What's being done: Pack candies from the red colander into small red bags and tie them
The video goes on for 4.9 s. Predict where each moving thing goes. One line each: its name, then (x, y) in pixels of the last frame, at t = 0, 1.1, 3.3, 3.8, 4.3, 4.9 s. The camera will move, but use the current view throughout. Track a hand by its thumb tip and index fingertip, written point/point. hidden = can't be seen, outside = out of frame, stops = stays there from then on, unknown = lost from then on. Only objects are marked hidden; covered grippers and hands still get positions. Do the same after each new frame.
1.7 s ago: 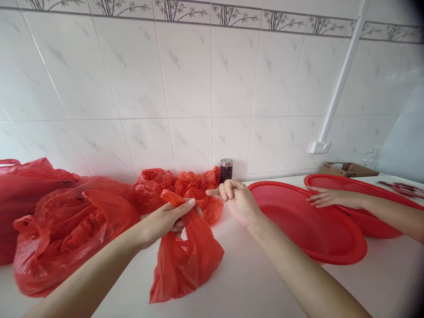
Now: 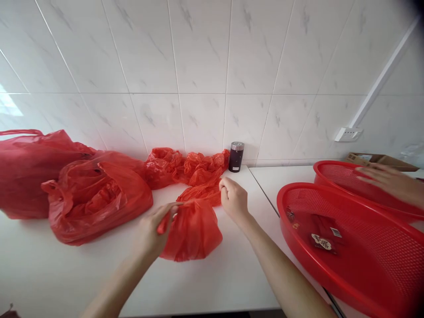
small red plastic bag: (192, 231) (202, 231) (71, 260) (13, 281) (17, 268) (102, 194)
large translucent red bag of bags: (98, 196) (98, 196) (98, 196) (98, 196) (108, 184) (152, 171)
left hand: (177, 216)/(182, 214) (185, 215)/(186, 218) (85, 209)/(88, 225) (8, 260)/(10, 268) (11, 236)/(10, 248) (111, 174)/(109, 176)
right hand: (227, 191)/(223, 195) (215, 206)/(215, 208) (227, 199)/(228, 200) (159, 179)/(155, 170) (150, 186)/(149, 185) (164, 185)/(167, 186)

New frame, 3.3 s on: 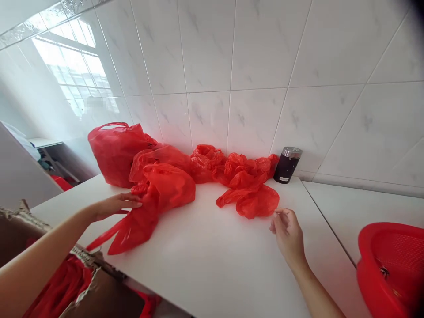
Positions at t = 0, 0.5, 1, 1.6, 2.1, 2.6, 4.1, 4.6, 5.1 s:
small red plastic bag: (134, 226) (105, 227) (107, 216) (157, 177) (140, 183) (144, 193) stops
small red plastic bag: (253, 200) (253, 200) (253, 200) (253, 200) (253, 200) (268, 249) (258, 239) (258, 241) (242, 233)
large translucent red bag of bags: (166, 179) (166, 179) (163, 173) (199, 168) (203, 155) stops
left hand: (148, 188)/(147, 201) (104, 212)/(104, 217) (107, 194)/(105, 202) (165, 162)/(164, 163) (147, 162)/(147, 166) (173, 182)/(171, 175) (224, 214)/(230, 218) (233, 252)/(221, 269) (199, 220)/(205, 220)
right hand: (275, 213)/(275, 215) (202, 174)/(200, 164) (192, 177)/(191, 176) (204, 179)/(207, 181) (202, 176)/(202, 169) (267, 223)/(263, 212) (332, 283)/(325, 284) (272, 263)/(261, 251) (283, 259)/(282, 256)

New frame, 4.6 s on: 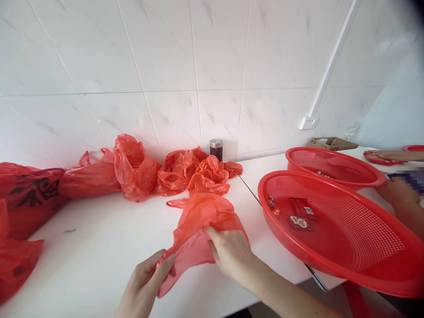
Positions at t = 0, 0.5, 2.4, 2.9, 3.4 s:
small red plastic bag: (202, 230) (189, 230) hidden hidden (221, 247)
bunch of red-wrapped candies: (297, 213) (297, 213) (279, 204) (276, 201) (254, 173)
left hand: (174, 256)/(169, 280) (132, 247)/(139, 242) unknown
right hand: (215, 241)/(206, 236) (223, 232)/(223, 230) (272, 208)/(264, 189) (267, 207)/(263, 194) (249, 193)/(244, 183)

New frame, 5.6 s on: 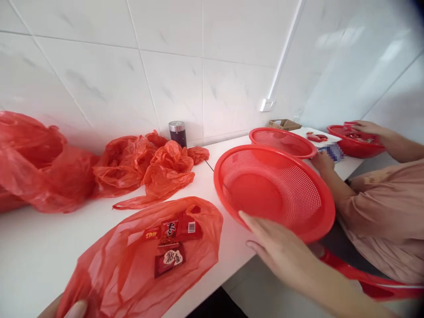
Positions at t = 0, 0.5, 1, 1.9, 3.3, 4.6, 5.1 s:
small red plastic bag: hidden (156, 277) (108, 306) (56, 303) (115, 268) (129, 257) (147, 228)
red plastic colander: (273, 192) (248, 178) stops
bunch of red-wrapped candies: hidden (174, 247) (148, 258) hidden hidden hidden hidden
right hand: (255, 239)/(243, 214) (225, 219)/(212, 214) (189, 201)/(183, 192) (169, 151)/(160, 134) (99, 211)/(86, 206) (136, 212)/(134, 212) (160, 195)/(160, 193)

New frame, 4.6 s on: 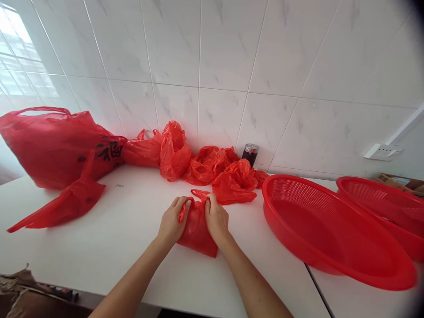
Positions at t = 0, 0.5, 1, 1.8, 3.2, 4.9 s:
small red plastic bag: (197, 228) (206, 216) (207, 213) (211, 222) hidden hidden
red plastic colander: (388, 208) (388, 208) (388, 208) hidden hidden (418, 215)
left hand: (189, 201)/(192, 207) (185, 205)/(191, 205) (188, 203)/(192, 200) (206, 212)/(206, 201) unknown
right hand: (209, 199)/(206, 199) (222, 196)/(221, 195) (230, 196)/(229, 193) (232, 192)/(232, 189) (221, 200)/(221, 201) (407, 229)/outside

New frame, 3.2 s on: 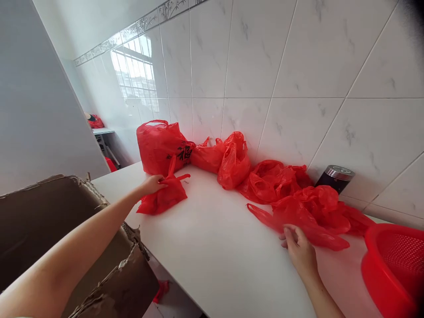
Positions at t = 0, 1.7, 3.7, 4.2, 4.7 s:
small red plastic bag: (308, 216) (308, 216) (278, 252) (277, 255) (284, 257)

